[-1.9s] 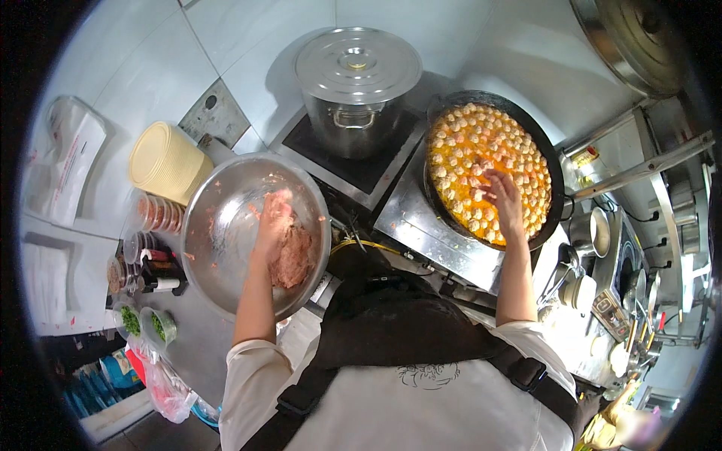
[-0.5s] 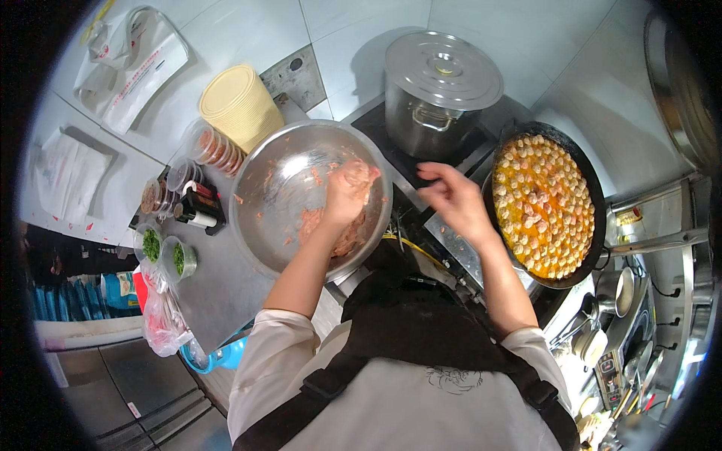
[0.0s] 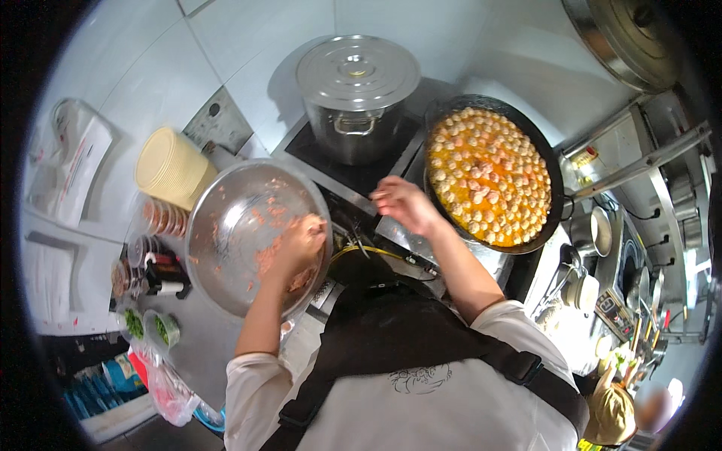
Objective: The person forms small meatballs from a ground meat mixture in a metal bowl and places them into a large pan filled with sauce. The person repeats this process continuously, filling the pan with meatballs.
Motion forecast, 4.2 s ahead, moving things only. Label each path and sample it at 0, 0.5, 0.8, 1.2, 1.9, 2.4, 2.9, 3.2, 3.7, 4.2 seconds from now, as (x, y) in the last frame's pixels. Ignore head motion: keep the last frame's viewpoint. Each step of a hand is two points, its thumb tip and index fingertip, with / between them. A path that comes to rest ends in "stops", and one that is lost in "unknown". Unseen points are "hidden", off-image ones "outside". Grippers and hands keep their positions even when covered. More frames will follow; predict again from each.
small raw meatball: hidden hidden hidden hidden hidden (314, 212) (481, 192) hidden hidden hidden
left hand: (318, 235)/(318, 224) (305, 240)/(302, 234) (293, 221)/(290, 215) (279, 206)/(277, 201) (272, 201)/(273, 201) (321, 214)/(323, 207) (312, 269)/(313, 258) (302, 249)/(301, 247) (266, 209)/(271, 205) (260, 203)/(263, 199)
right hand: (387, 193)/(382, 187) (505, 163)/(508, 167) (513, 154)/(514, 150) (450, 195)/(447, 189) (442, 204)/(438, 195) (315, 222)/(309, 199) (476, 192)/(474, 188) (511, 167)/(511, 168) (483, 184)/(474, 183) (463, 190)/(456, 189)

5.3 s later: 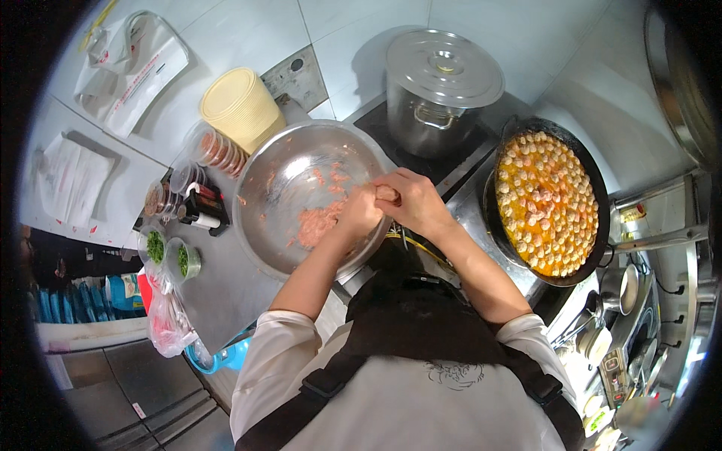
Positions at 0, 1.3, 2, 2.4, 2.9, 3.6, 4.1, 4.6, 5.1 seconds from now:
pink ground meat mixture: (323, 224) (342, 219) (345, 223) (343, 224) (326, 227) (342, 226) stops
small raw meatball: hidden hidden hidden (321, 167) (391, 193) hidden hidden hidden hidden
left hand: (391, 205)/(395, 195) (324, 173)/(335, 170) (341, 165)/(337, 158) (343, 163)/(340, 158) (391, 203)/(392, 196) (342, 211)/(337, 204) (333, 164)/(340, 162) (341, 163)/(340, 159) (349, 162)/(347, 162)
right hand: (381, 202)/(381, 183) (537, 203)/(530, 197) (521, 205)/(510, 203) (502, 197)/(494, 194) (390, 195)/(385, 181) (570, 210)/(569, 209) (519, 212)/(516, 205) (508, 216)/(504, 210) (502, 215)/(499, 207)

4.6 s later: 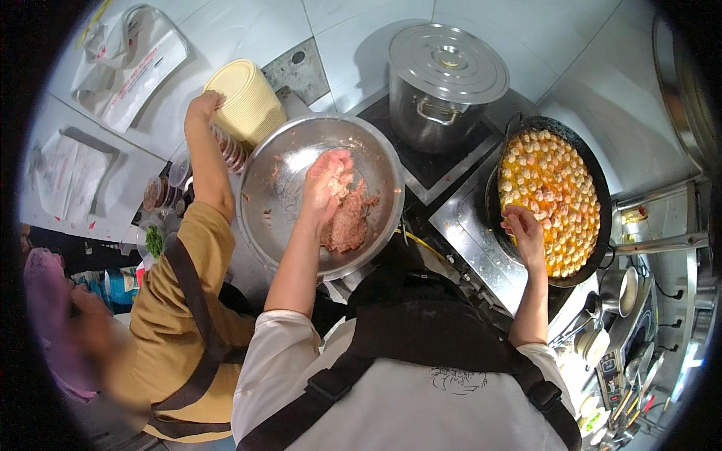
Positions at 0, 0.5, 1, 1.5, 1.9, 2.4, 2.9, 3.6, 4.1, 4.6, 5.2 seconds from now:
pink ground meat mixture: (347, 220) (348, 221) (330, 220) (345, 214) (343, 221) (351, 217) (349, 217) (330, 216) (350, 217) (352, 218) (363, 217)
small raw meatball: hidden (328, 163) (391, 190) (558, 233) hidden hidden hidden hidden hidden hidden hidden
small raw meatball: hidden hidden hidden hidden hidden (324, 166) (324, 163) (385, 184) (511, 216) hidden hidden
left hand: (342, 158)/(341, 154) (351, 157)/(349, 158) (395, 197)/(398, 192) (361, 239)/(366, 231) (359, 202)/(355, 192) (341, 160)/(340, 159) (341, 160)/(339, 158) (394, 188)/(393, 184) (357, 210)/(356, 196) (362, 212)/(360, 201) (358, 166)/(356, 163)
right hand: (511, 215)/(507, 208) (505, 214)/(501, 206) (388, 195)/(387, 177) (565, 223)/(560, 218) (573, 223)/(571, 217) (523, 215)/(519, 209) (519, 219)/(514, 214) (397, 201)/(397, 176) (515, 206)/(509, 201) (587, 223)/(587, 221) (429, 237)/(425, 230)

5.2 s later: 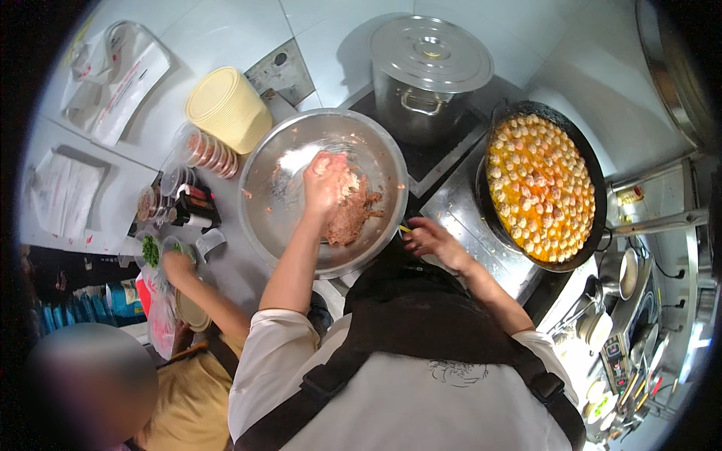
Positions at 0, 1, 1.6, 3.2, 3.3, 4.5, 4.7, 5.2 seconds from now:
pink ground meat mixture: (350, 212) (352, 207) (355, 203) (352, 198) stops
small raw meatball: hidden hidden hidden (329, 149) (330, 148) (545, 223) (547, 233) hidden
left hand: (342, 161)/(340, 158) (357, 157)/(351, 153) (379, 212)/(380, 202) (345, 145)/(343, 138) (346, 145)/(345, 139) (363, 207)/(366, 190) (357, 198)/(358, 186) (333, 148)/(353, 150)
right hand: (419, 229)/(414, 221) (424, 193)/(425, 175) (478, 190)/(470, 185) (518, 204)/(512, 201) (518, 205)/(512, 202) (544, 220)/(542, 216) (542, 226)/(545, 232) (542, 211)/(542, 206)

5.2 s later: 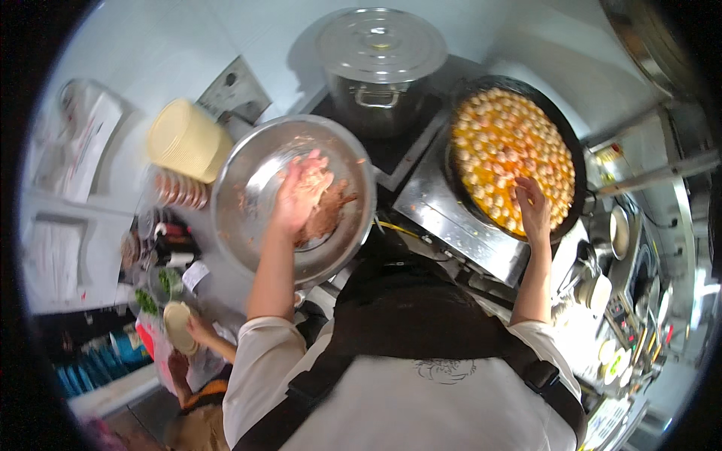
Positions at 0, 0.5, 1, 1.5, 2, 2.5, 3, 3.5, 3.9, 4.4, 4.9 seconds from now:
pink ground meat mixture: (320, 209) (319, 209) (315, 212) (299, 225) (323, 206) (325, 209) (325, 212) (323, 211) (328, 218) (310, 218) (328, 203)
small raw meatball: hidden hidden hidden hidden hidden hidden (298, 169) (294, 166) (311, 172) (411, 185) hidden
left hand: (291, 164)/(311, 162) (295, 159)/(300, 157) (297, 158)/(293, 157) (363, 189)/(363, 183) (335, 224)/(331, 207) (311, 170)/(319, 171) (315, 164)/(313, 161) (308, 160)/(308, 158) (335, 170)/(331, 173) (353, 209)/(352, 201) (327, 210)/(324, 201)
right hand: (517, 187)/(517, 181) (474, 194)/(472, 185) (472, 194)/(468, 187) (347, 189)/(340, 165) (547, 195)/(544, 194) (523, 187)/(524, 178) (469, 191)/(467, 179) (473, 198)/(472, 185) (426, 190)/(421, 171) (413, 177)/(407, 172) (563, 179)/(564, 178)

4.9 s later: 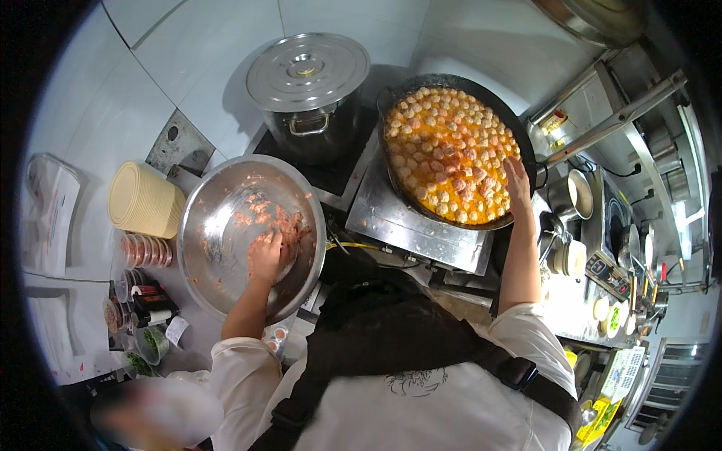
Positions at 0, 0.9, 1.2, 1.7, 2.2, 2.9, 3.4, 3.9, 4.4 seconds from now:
pink ground meat mixture: (282, 237) (276, 244) (274, 246) (273, 249) (261, 265) (282, 239) (273, 243) (271, 246) (268, 251)
small raw meatball: hidden (235, 220) (226, 223) (233, 219) (311, 214) hidden hidden hidden hidden
left hand: (283, 243)/(278, 236) (247, 214)/(247, 212) (239, 212)/(239, 210) (251, 206)/(248, 216) (308, 232)/(309, 224) (278, 245)/(276, 237) (239, 210)/(240, 209) (235, 210)/(245, 203) (229, 205)/(235, 208)
right hand: (506, 159)/(509, 158) (421, 187)/(416, 178) (421, 190)/(417, 181) (384, 193)/(378, 182) (309, 223)/(306, 212) (473, 157)/(477, 153) (422, 187)/(419, 181) (415, 193)/(411, 190) (417, 197)/(412, 194)

